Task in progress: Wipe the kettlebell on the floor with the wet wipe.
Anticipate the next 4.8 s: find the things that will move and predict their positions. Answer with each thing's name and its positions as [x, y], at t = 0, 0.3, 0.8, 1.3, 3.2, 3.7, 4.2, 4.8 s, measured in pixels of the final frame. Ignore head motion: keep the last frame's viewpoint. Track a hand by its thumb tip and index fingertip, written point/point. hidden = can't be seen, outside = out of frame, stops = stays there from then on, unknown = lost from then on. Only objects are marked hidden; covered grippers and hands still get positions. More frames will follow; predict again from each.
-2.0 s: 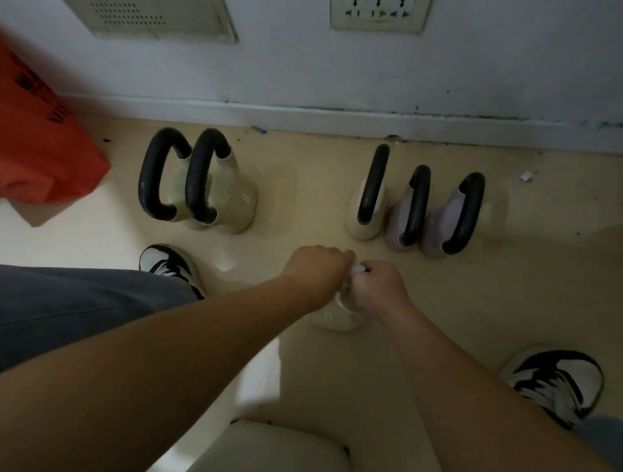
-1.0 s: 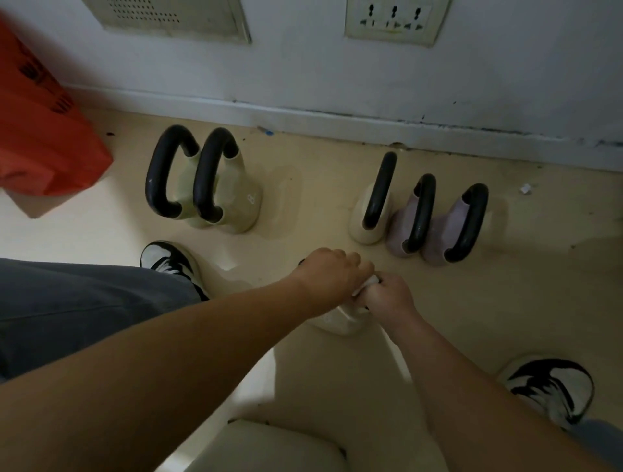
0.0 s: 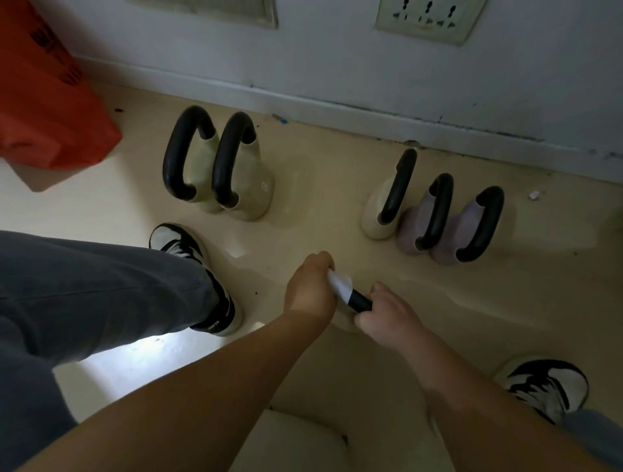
cream kettlebell with black handle: [347, 307] [345, 319] [337, 302] [342, 304] [338, 299] [335, 302] [349, 299] [355, 295]
white wet wipe: [340, 284] [357, 308] [305, 268] [337, 272] [333, 303] [327, 205] [339, 289] [358, 263]
left hand: [324, 284]/[332, 269] [344, 304]/[356, 297] [303, 288]/[308, 260] [319, 287]/[328, 279] [329, 291]/[332, 280] [317, 238]/[333, 229] [342, 287]/[338, 296] [346, 299]/[358, 257]
right hand: [360, 317]/[372, 308] [344, 313]/[365, 300] [352, 317]/[369, 311] [353, 317]/[369, 310] [341, 310]/[359, 307] [339, 306]/[358, 303] [363, 283]/[371, 281] [351, 270]/[344, 280]

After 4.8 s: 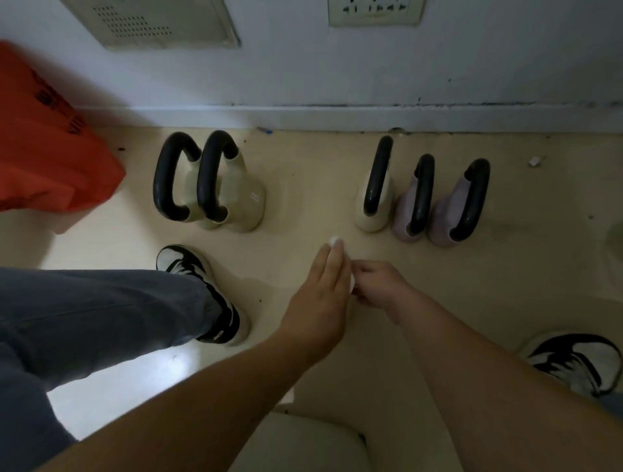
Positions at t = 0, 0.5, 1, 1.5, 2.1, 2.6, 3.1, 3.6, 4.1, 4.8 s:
cream kettlebell with black handle: [349, 290] [343, 297] [337, 304] [337, 284] [331, 308] [331, 308] [333, 293] [328, 305] [328, 301] [328, 300]
white wet wipe: [343, 257] [323, 237] [327, 235] [334, 275] [335, 275] [335, 245] [331, 285] [326, 305] [330, 285] [333, 268]
left hand: [335, 294]/[341, 251] [348, 271]/[347, 240] [346, 267]/[342, 244] [335, 271]/[332, 248] [322, 247]/[334, 259] [334, 252]/[328, 248] [328, 313]/[318, 269] [332, 257]/[327, 250] [362, 243]/[340, 254] [334, 253]/[328, 265]
right hand: [341, 265]/[335, 276] [365, 252]/[341, 274] [353, 262]/[336, 275] [340, 289]/[336, 272] [344, 296]/[328, 278] [338, 290]/[331, 284] [334, 286]/[336, 270] [335, 288]/[331, 276] [339, 289]/[335, 281] [340, 291]/[337, 273]

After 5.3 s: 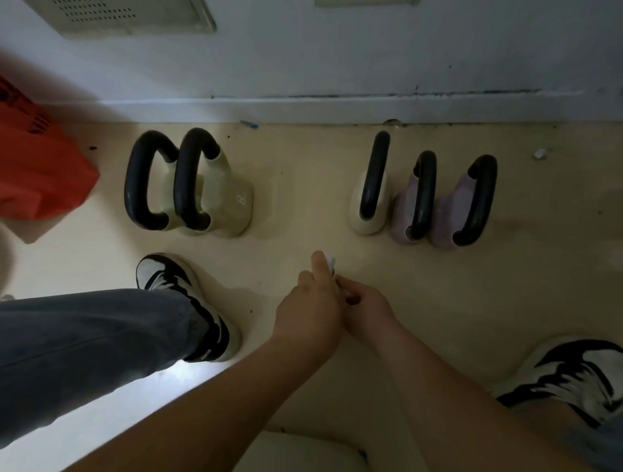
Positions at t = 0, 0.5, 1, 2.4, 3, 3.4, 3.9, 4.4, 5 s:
white wet wipe: [331, 266] [307, 279] [286, 291] [327, 264] [323, 303] [279, 334] [321, 248] [324, 261] [319, 269]
left hand: [335, 280]/[326, 260] [337, 282]/[333, 276] [277, 264]/[285, 280] [313, 267]/[319, 265] [292, 287]/[314, 304] [250, 309]/[270, 320] [321, 243]/[331, 259] [325, 257]/[312, 274] [317, 280]/[316, 251]
right hand: [327, 300]/[328, 279] [341, 308]/[338, 306] [328, 299]/[332, 279] [330, 298]/[327, 285] [324, 304]/[325, 282] [324, 298]/[328, 279] [325, 295]/[329, 280] [323, 291]/[324, 282] [321, 290]/[312, 286]

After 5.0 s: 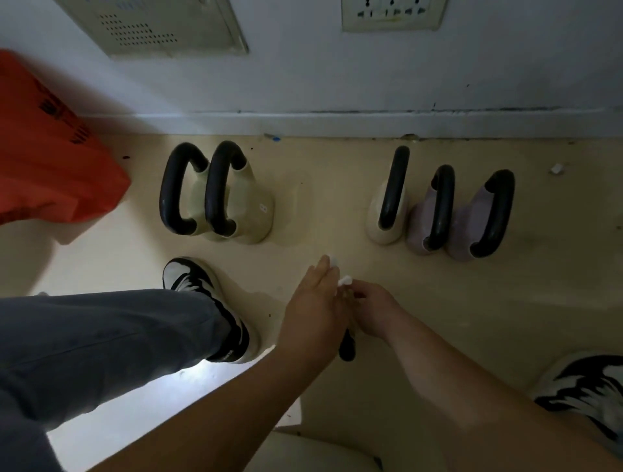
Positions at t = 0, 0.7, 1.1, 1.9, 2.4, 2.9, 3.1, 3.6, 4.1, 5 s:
cream kettlebell with black handle: [348, 321] [341, 323] [338, 317] [338, 315] [338, 317] [343, 331] [339, 304] [335, 313] [331, 311] [325, 313]
white wet wipe: [341, 275] [347, 291] [351, 299] [338, 294] [342, 297] [334, 290] [331, 286] [332, 285] [321, 306] [302, 342]
left hand: [339, 286]/[338, 258] [346, 275]/[338, 287] [359, 275]/[343, 253] [330, 279]/[324, 273] [336, 273]/[329, 280] [338, 285]/[324, 262] [350, 313]/[323, 275] [322, 309]/[320, 268] [304, 337]/[305, 322] [317, 346]/[308, 347]
right hand: [340, 296]/[331, 292] [347, 301]/[334, 298] [356, 306]/[338, 296] [342, 299]/[336, 284] [347, 301]/[339, 285] [336, 302]/[334, 287] [339, 300]/[340, 283] [335, 289]/[335, 268] [342, 287]/[341, 274] [346, 291]/[342, 283]

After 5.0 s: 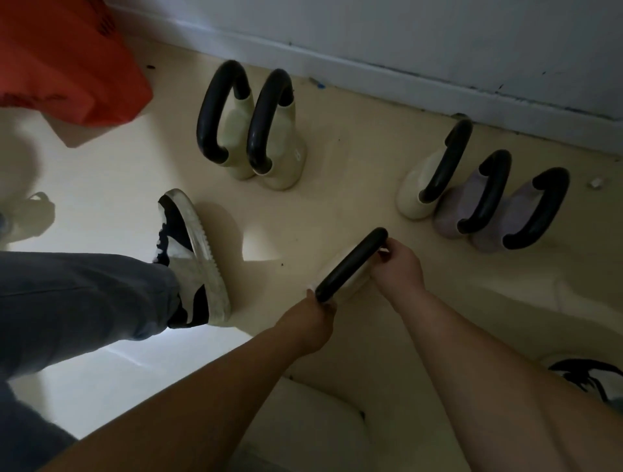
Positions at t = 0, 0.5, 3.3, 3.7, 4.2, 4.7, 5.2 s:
cream kettlebell with black handle: [349, 271] [350, 268] [385, 159] [387, 165] stops
pale green kettlebell with black handle: [275, 135] [275, 135] [275, 135] [275, 135] [278, 137] [287, 164] [357, 270]
white wet wipe: [315, 295] [337, 242] [408, 140] [302, 145] [255, 82] [278, 150] [354, 244]
left hand: [332, 302]/[318, 302] [333, 248]/[329, 258] [398, 120]/[384, 131] [311, 118]/[290, 136] [261, 78]/[271, 113] [282, 144]/[304, 166] [352, 247]/[378, 271]
right hand: [372, 255]/[368, 247] [358, 253]/[365, 250] [412, 141]/[400, 141] [345, 122]/[341, 109] [305, 133]/[299, 127] [314, 144]/[300, 163] [349, 221]/[354, 233]

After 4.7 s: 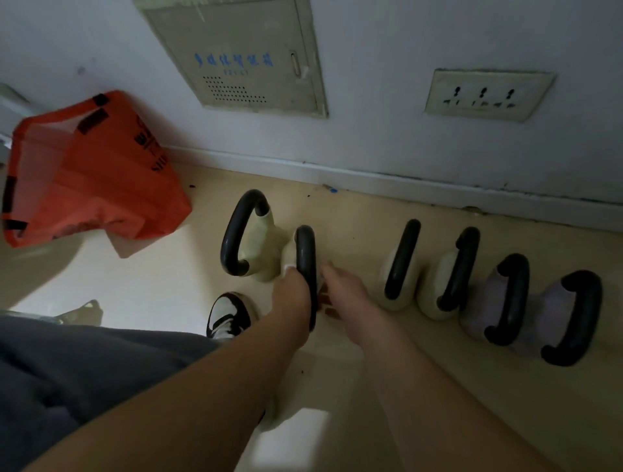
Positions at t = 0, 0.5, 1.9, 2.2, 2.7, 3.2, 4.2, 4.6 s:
pale green kettlebell with black handle: [303, 272] [380, 393] [317, 469] [317, 469] [317, 469] [317, 469] [342, 425] [354, 401]
white wet wipe: [290, 270] [367, 370] [359, 389] [344, 405] [349, 398] [349, 397] [376, 313] [363, 372]
left hand: [294, 264]/[316, 280] [366, 373]/[396, 402] [383, 400]/[385, 387] [350, 390]/[356, 383] [325, 381]/[349, 367] [310, 357]/[306, 349] [364, 323]/[360, 326] [360, 404]/[346, 356]
right hand: [322, 264]/[310, 281] [360, 343]/[370, 348] [380, 368]/[376, 377] [380, 372]/[362, 360] [399, 363]/[383, 363] [410, 348]/[401, 349] [373, 401]/[355, 379] [350, 408]/[347, 411]

